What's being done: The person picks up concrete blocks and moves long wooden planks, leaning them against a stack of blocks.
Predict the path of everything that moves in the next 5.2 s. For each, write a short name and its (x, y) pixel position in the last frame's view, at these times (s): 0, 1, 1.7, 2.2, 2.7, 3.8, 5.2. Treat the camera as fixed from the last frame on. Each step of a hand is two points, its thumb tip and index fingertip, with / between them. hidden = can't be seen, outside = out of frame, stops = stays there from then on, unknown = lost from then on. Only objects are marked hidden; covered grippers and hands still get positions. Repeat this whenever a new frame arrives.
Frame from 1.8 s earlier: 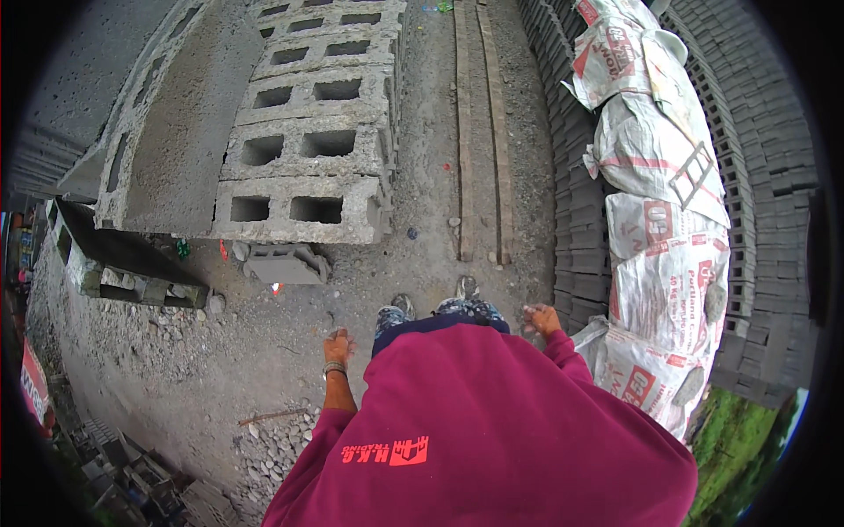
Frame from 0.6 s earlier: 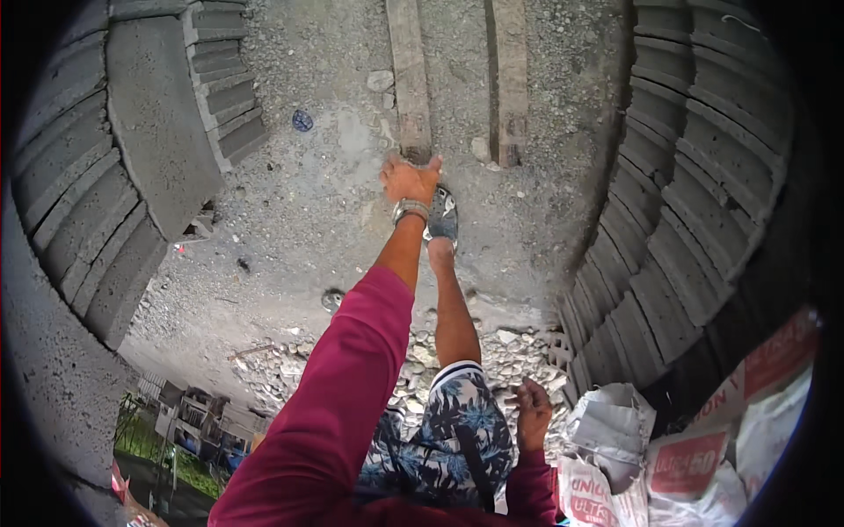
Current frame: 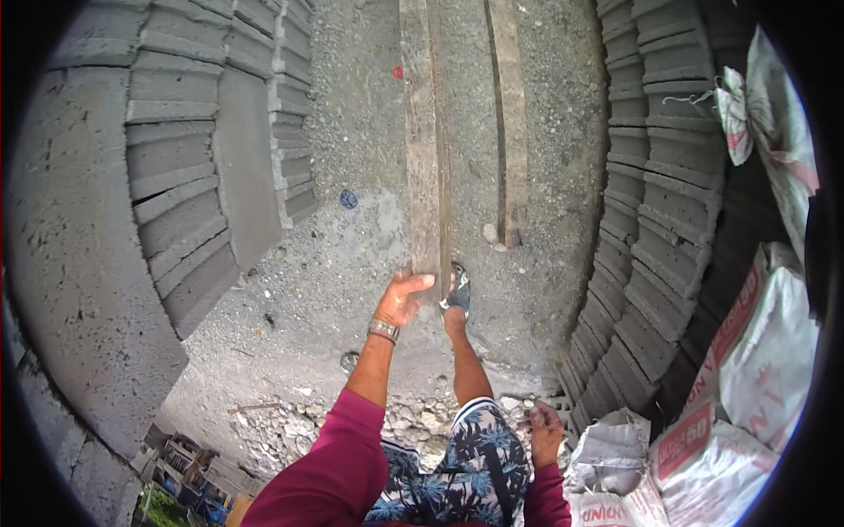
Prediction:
long wooden plank with cement crust: (421, 72) (138, 454) hidden hidden hidden hidden hidden
left hand: (425, 276)/(438, 261) outside outside outside (246, 484)/(229, 476) (165, 479)/(150, 474) (210, 483)/(205, 481)
right hand: (535, 411)/(535, 405) (327, 267)/(339, 258) (329, 306)/(313, 286) outside unknown

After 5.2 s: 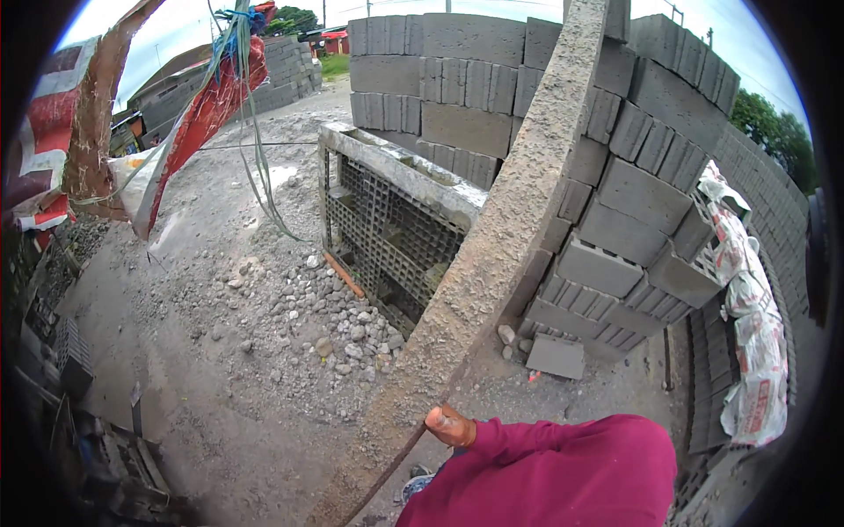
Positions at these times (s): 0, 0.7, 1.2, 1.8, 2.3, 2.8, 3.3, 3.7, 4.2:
long wooden plank with cement crust: (481, 270) (381, 159) (379, 138) (372, 158) stops
left hand: outside (352, 423)/(328, 417) (339, 415)/(326, 417) (380, 474)/(376, 478) (395, 427)/(391, 432) (574, 387)/(565, 389) (636, 366)/(629, 369) (663, 360)/(654, 365) (675, 431)/(670, 437)
right hand: (428, 409)/(414, 423) (378, 174)/(366, 183) (353, 208)/(355, 220) (500, 369)/(507, 369) (608, 460)/(607, 467) (645, 498)/(639, 502) (691, 423)/(688, 429) (690, 397)/(689, 404) (666, 386)/(672, 387)

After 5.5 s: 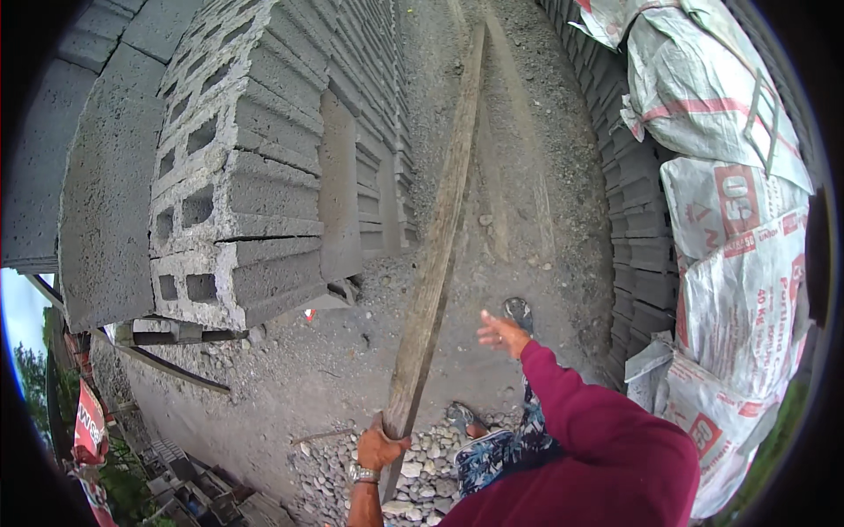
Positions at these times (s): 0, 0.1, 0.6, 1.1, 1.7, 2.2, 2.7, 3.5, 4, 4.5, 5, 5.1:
long weathered brown wooden plank: (451, 198) (451, 231) (372, 383) outside (150, 525) (123, 486) (105, 459) (112, 436) (78, 372) (81, 366) (86, 378) (86, 378)
left hand: (409, 440)/(382, 418) (401, 494)/(374, 471) outside outside (258, 489)/(244, 481) (237, 467)/(221, 463) (235, 489)/(235, 489) (216, 433)/(209, 432) (187, 409)/(188, 408) (224, 437)/(227, 439) (233, 447)/(233, 444) (232, 442)/(233, 439)
right hand: (486, 313)/(483, 321) (501, 257)/(498, 268) (449, 280)/(454, 281) (403, 384)/(405, 363) (169, 487)/(163, 454) (108, 459)/(104, 444) (113, 451)/(109, 434) (58, 370)/(57, 364) (93, 341)/(94, 327) (109, 337)/(113, 320) (278, 424)/(292, 425) (299, 447)/(313, 451)

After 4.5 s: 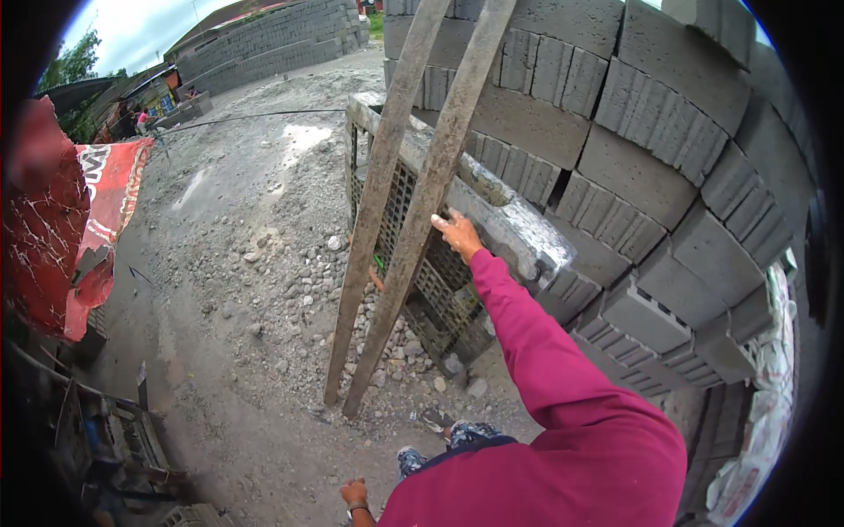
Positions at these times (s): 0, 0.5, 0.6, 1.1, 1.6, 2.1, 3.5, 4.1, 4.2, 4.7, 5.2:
long weathered brown wooden plank: (438, 171) (504, 226) stops
left hand: (360, 478)/(355, 479) (370, 498)/(364, 491) (378, 491)/(373, 486) (590, 410)/(587, 408) (679, 436)/(675, 432) (730, 404)/(725, 402) (711, 244)/(708, 246) (692, 241)/(686, 241) (687, 240)/(680, 237) stops
right hand: (432, 222)/(447, 215) (570, 484)/(576, 488) (588, 505)/(590, 511) outside (682, 512)/(676, 514) (751, 422)/(745, 426) (743, 262)/(742, 265) (727, 257)/(727, 262) (729, 263)/(729, 268) stops

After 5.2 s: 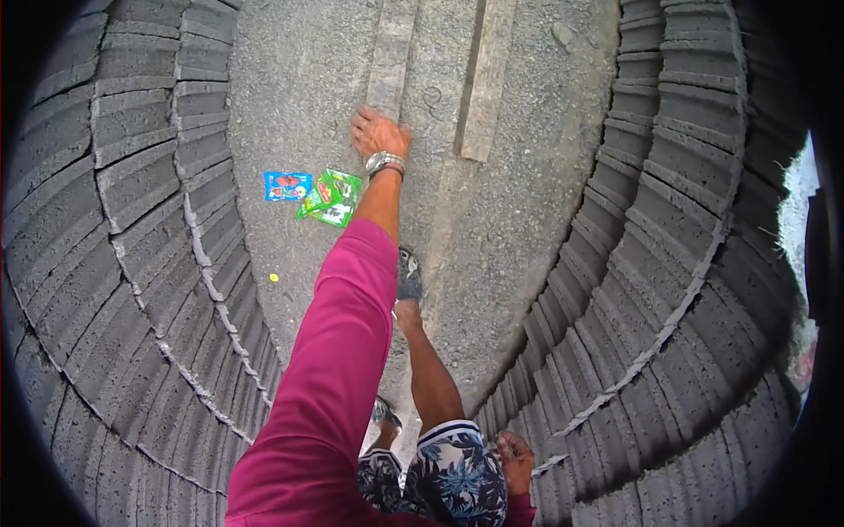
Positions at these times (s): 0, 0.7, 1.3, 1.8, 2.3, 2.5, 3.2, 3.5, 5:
long pale wooden plank with saw marks: (394, 33) hidden outside hidden outside outside outside outside outside
left hand: (400, 129)/(356, 112) (345, 372)/(357, 333) outside outside outside outside outside outside (254, 506)/(254, 498)
right hand: (502, 441)/(504, 437) (528, 420)/(526, 410) (335, 476)/(345, 414) (265, 327)/(275, 287) (263, 497)/(265, 445) outside unknown

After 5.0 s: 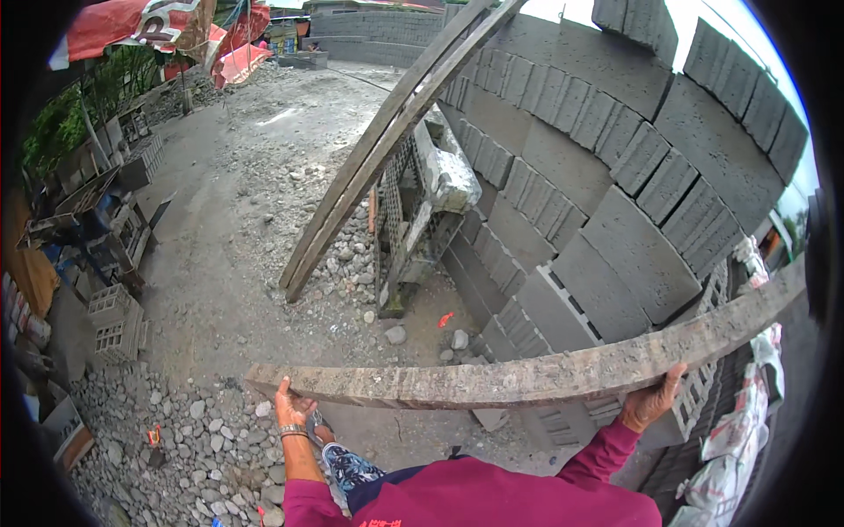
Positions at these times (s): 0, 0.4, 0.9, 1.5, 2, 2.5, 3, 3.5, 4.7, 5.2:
long pale wooden plank with saw marks: (600, 370) (542, 274) (438, 211) (392, 175) (390, 130) (384, 123) (384, 123) (384, 123) hidden hidden
left hand: (284, 382)/(297, 386) (215, 326)/(228, 333) (193, 338)/(204, 347) (247, 298)/(257, 304) (267, 257)/(272, 271) (248, 365)/(247, 373) (299, 322)/(296, 323) (479, 438)/(478, 433) (636, 429)/(632, 430) (646, 401)/(641, 404)
right hand: (677, 374)/(673, 351) (384, 248)/(399, 260) (272, 193)/(288, 193) (375, 102)/(375, 107) (349, 129)/(355, 134) (405, 410)/(408, 417) (430, 521)/(428, 523) outside (690, 454)/(685, 458) (710, 391)/(706, 395)

